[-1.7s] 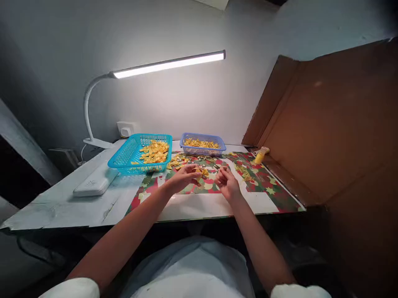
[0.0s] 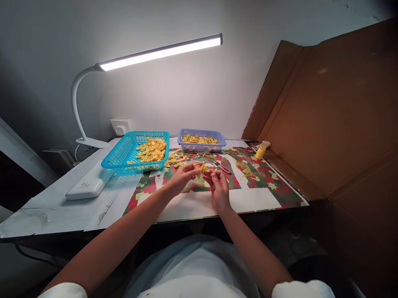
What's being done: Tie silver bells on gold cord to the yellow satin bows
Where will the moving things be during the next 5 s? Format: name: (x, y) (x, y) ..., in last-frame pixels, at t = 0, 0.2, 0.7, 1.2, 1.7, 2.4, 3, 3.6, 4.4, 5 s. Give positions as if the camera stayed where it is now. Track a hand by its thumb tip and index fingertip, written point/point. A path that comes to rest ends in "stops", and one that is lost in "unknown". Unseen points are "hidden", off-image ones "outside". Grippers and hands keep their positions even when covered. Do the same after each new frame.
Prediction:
yellow satin bow with gold cord loop: (204, 169) (203, 168) (203, 169) (202, 168) (202, 168) (205, 176) (205, 173) (205, 177) (208, 193) (214, 200)
left hand: (202, 170)/(197, 173) (202, 169)/(198, 171) (201, 171)/(195, 174) (201, 171)/(194, 174) (201, 169)/(196, 172) (203, 175)/(203, 179) (202, 174)/(203, 178) (206, 179)/(200, 183) (207, 194)/(204, 197) (213, 200)/(207, 205)
right hand: (212, 173)/(212, 176) (210, 173)/(212, 177) (219, 169)/(223, 175) (229, 164)/(232, 168) (214, 179)/(218, 183) (228, 188)/(228, 196) (220, 205)/(218, 213) (237, 193)/(238, 197) (232, 182)/(236, 186) (195, 176)/(200, 176)

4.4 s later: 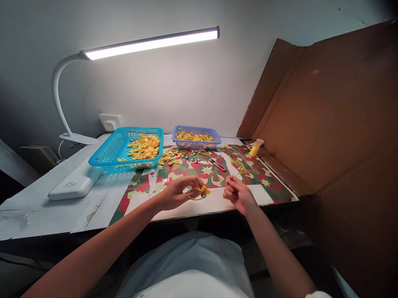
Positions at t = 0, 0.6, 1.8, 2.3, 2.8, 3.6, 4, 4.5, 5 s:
yellow satin bow with gold cord loop: (203, 190) (209, 198) (195, 184) (196, 186) (197, 188) (198, 189) (199, 189) (199, 192) (193, 192)
left hand: (202, 191)/(199, 194) (208, 197)/(202, 203) (199, 186)/(193, 191) (196, 188)/(193, 194) (195, 189)/(193, 196) (195, 191)/(193, 199) (196, 192)/(193, 198) (193, 195)/(195, 202) (197, 193)/(187, 201)
right hand: (227, 179)/(231, 183) (190, 174)/(195, 173) (206, 190)/(211, 194) (201, 190)/(212, 190) (200, 190)/(210, 191) (200, 192)/(212, 192) (203, 194)/(212, 196) (205, 199)/(207, 200) (197, 194)/(213, 187)

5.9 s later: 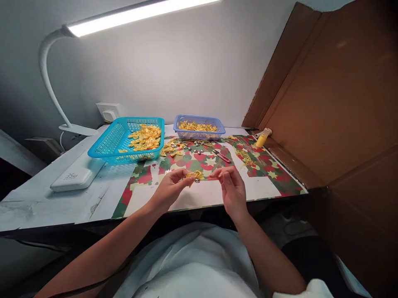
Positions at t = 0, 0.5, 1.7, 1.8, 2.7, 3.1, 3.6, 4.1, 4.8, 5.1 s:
yellow satin bow with gold cord loop: (196, 175) (194, 161) (194, 156) (194, 156) (193, 155) (188, 155) (182, 149) (184, 153) (187, 158) (193, 165)
left hand: (196, 177)/(191, 183) (195, 161)/(189, 167) (192, 159)/(192, 161) (191, 159)/(192, 161) (188, 157)/(187, 161) (190, 155)/(185, 159) (187, 151)/(179, 155) (186, 156)/(179, 157) (190, 162)/(183, 159) (193, 167)/(194, 166)
right hand: (225, 173)/(218, 179) (198, 157)/(197, 160) (198, 158)/(197, 160) (198, 159)/(198, 161) (204, 157)/(204, 163) (189, 165)/(187, 162) (203, 160)/(206, 168) (214, 151)/(208, 155) (215, 152)/(208, 156) (214, 152)/(210, 146)

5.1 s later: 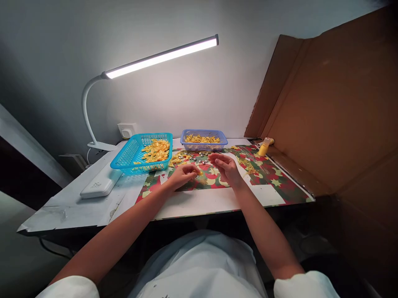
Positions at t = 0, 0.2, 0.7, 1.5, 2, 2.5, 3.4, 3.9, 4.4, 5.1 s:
left hand: (198, 175)/(199, 174) (199, 174)/(199, 175) (201, 178)/(203, 179) (197, 171)/(199, 171) (191, 167)/(192, 171) (195, 169)/(194, 169) (199, 170)/(196, 166) (194, 165)/(192, 172) (197, 164)/(194, 167) (197, 164)/(194, 165)
right hand: (216, 161)/(212, 156) (221, 156)/(213, 155) (215, 156)/(219, 152) (211, 156)/(212, 156) (220, 169)/(221, 170) (211, 165)/(210, 169) (210, 165)/(204, 165) (208, 163)/(202, 162) (204, 163)/(203, 165) (199, 164)/(202, 165)

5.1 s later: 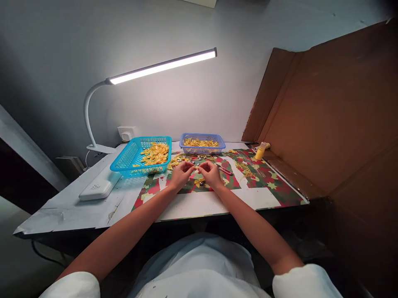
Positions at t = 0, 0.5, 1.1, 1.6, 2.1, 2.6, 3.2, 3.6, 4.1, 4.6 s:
left hand: (196, 167)/(193, 168) (196, 167)/(195, 167) (195, 168)/(197, 167) (196, 169)/(197, 169) (196, 168)/(196, 168) (197, 167)/(197, 168) (196, 168)/(196, 170) (201, 184)/(196, 181) (201, 180)/(196, 179) (202, 180)/(195, 180)
right hand: (198, 167)/(200, 168) (196, 168)/(199, 169) (198, 168)/(197, 169) (199, 169)/(198, 170) (198, 169)/(198, 170) (200, 167)/(199, 170) (199, 168)/(199, 171) (201, 173)/(203, 176) stops

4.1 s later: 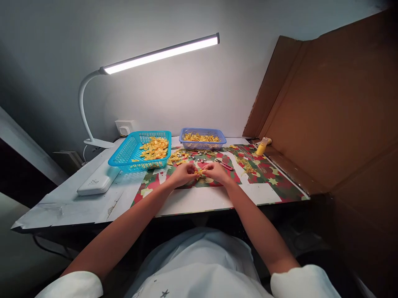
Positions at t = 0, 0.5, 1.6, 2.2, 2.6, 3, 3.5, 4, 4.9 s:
yellow satin bow with gold cord loop: (199, 174) (200, 171) (197, 166) (195, 165) (197, 166) (197, 168) (197, 175) (202, 171) (200, 171)
left hand: (201, 176)/(197, 174) (202, 175)/(196, 175) (198, 168)/(193, 171) (196, 167)/(191, 170) (197, 168)/(192, 171) (199, 170)/(195, 173) stops
right hand: (203, 172)/(203, 175) (202, 170)/(203, 173) (204, 166)/(209, 169) (212, 161)/(212, 162) (208, 164)/(208, 169) (201, 167)/(200, 173) (196, 165)/(196, 162) (203, 171)/(196, 168) (198, 178)/(197, 173)

